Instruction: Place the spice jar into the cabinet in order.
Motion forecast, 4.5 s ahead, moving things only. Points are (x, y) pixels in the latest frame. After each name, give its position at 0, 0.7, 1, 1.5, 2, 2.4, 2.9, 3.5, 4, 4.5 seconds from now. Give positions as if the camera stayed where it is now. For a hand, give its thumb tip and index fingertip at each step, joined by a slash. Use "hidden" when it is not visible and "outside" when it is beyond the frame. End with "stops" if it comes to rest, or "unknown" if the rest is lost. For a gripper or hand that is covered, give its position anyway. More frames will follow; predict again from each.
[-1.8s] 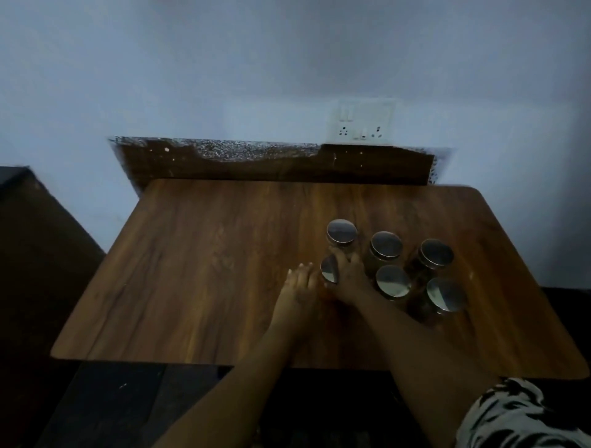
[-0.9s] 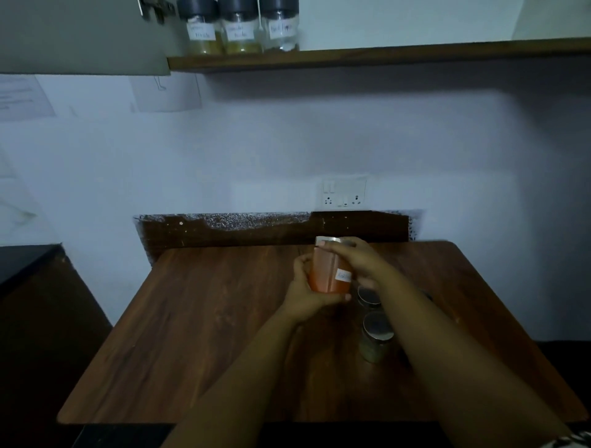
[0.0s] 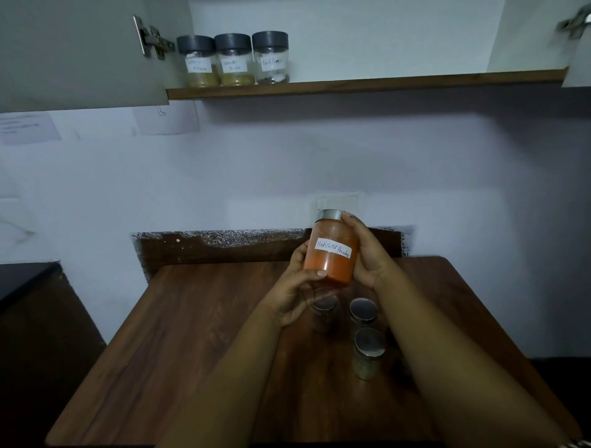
red chilli powder jar: (331, 248) (302, 181) (296, 127) (304, 43) (309, 57) (306, 58) stops
left hand: (330, 277)/(323, 244) (304, 203)/(285, 172) (295, 150)/(277, 112) (296, 60)/(283, 34) (266, 75)/(264, 84) (265, 76)/(264, 84) (266, 78)/(264, 82) (272, 91)/(264, 87) (332, 230)/(315, 208) (345, 341)/(327, 308)
right hand: (338, 216)/(321, 225) (302, 202)/(315, 165) (297, 141)/(317, 105) (305, 61)/(320, 21) (308, 70)/(323, 40) (308, 72)/(321, 42) (307, 81)/(330, 33) (324, 103)/(331, 76) (353, 236)/(365, 217) (363, 356)/(378, 313)

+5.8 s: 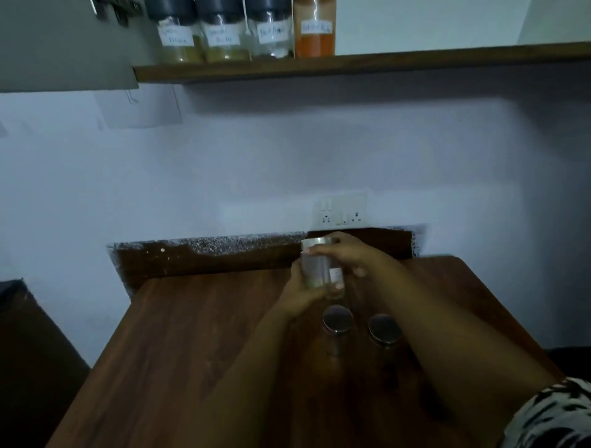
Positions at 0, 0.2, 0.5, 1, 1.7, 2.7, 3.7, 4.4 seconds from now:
fennel jar: (320, 263) (310, 238) (304, 213) (306, 170) outside (359, 20) stops
left hand: (341, 286)/(315, 261) (324, 265)/(309, 240) (323, 247)/(296, 204) (324, 202)/(291, 172) (374, 31)/outside (319, 46)/(314, 57) stops
right hand: (304, 251)/(315, 244) (294, 221)/(299, 224) (299, 188)/(296, 195) (308, 197)/(320, 149) (374, 21)/outside (357, 52)/(362, 41) (358, 51)/(363, 42) (358, 52)/(368, 36)

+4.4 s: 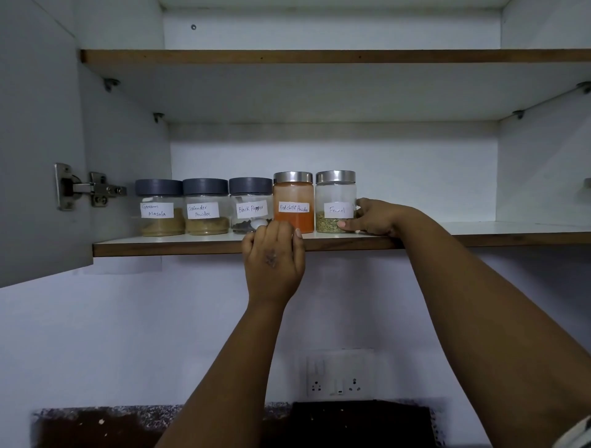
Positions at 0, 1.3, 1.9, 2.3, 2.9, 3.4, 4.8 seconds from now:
left hand: (291, 231)/(288, 236) outside/(314, 401) outside outside outside outside outside
right hand: (336, 226)/(347, 209) (394, 447)/(418, 409) outside outside outside outside outside

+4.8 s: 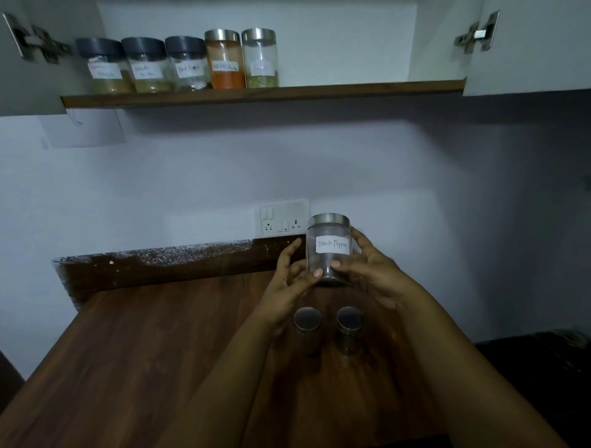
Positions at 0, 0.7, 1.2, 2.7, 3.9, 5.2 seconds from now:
black pepper jar with steel lid: (329, 248) (289, 62) (293, 41) (297, 61) stops
cinnamon jar: (349, 330) hidden hidden hidden hidden (296, 286)
left hand: (327, 274)/(306, 239) (292, 104)/(274, 60) (287, 69)/(273, 34) (264, 83)/(262, 89) (277, 97)/(267, 90) (304, 302)/(283, 272)
right hand: (331, 269)/(339, 226) (300, 99)/(322, 38) (299, 68)/(324, 17) (295, 79)/(319, 66) (294, 110)/(323, 81) (286, 259)/(312, 268)

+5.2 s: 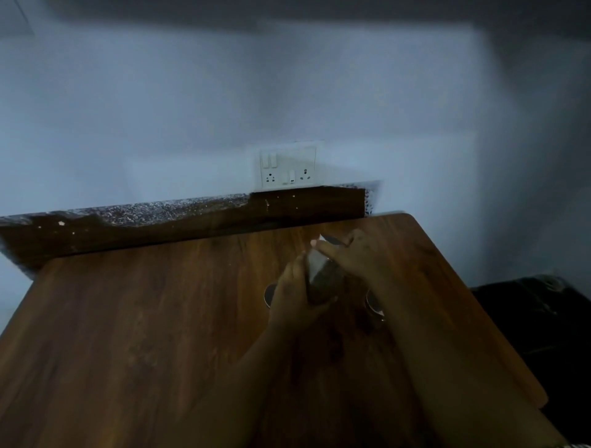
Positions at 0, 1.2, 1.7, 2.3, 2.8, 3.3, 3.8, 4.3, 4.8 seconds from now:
cinnamon jar: (324, 270) (325, 203) (351, 176) outside outside outside outside outside outside
left hand: (340, 297)/(307, 252) (332, 238)/(314, 194) (346, 216)/(331, 161) outside outside outside outside outside outside
right hand: (315, 238)/(340, 242) (332, 211)/(332, 181) (355, 211)/(367, 142) outside outside outside outside outside outside

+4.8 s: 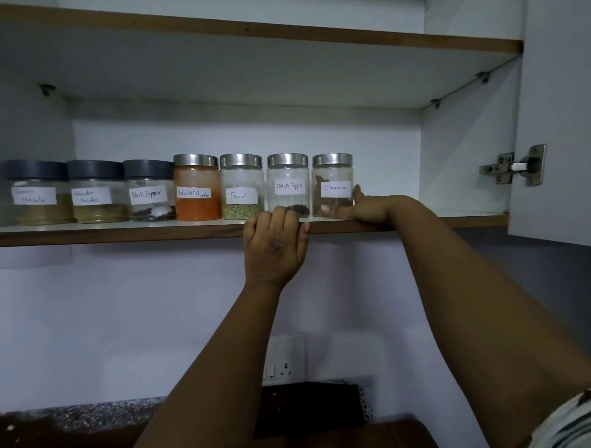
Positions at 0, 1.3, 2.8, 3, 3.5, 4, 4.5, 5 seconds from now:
cloves jar: hidden outside outside (357, 427) (433, 150) (403, 181) (397, 182) (397, 183)
left hand: (298, 219)/(287, 224) outside outside/(307, 375) (361, 404)/(329, 337) (389, 183)/(370, 146) (330, 208)/(328, 223) (329, 216)/(330, 225) (330, 216)/(330, 225)
right hand: (321, 210)/(351, 186) outside outside/(347, 367) (362, 399)/(375, 324) (392, 183)/(403, 148) (375, 202)/(393, 183) (372, 199)/(389, 194) (371, 201)/(390, 194)

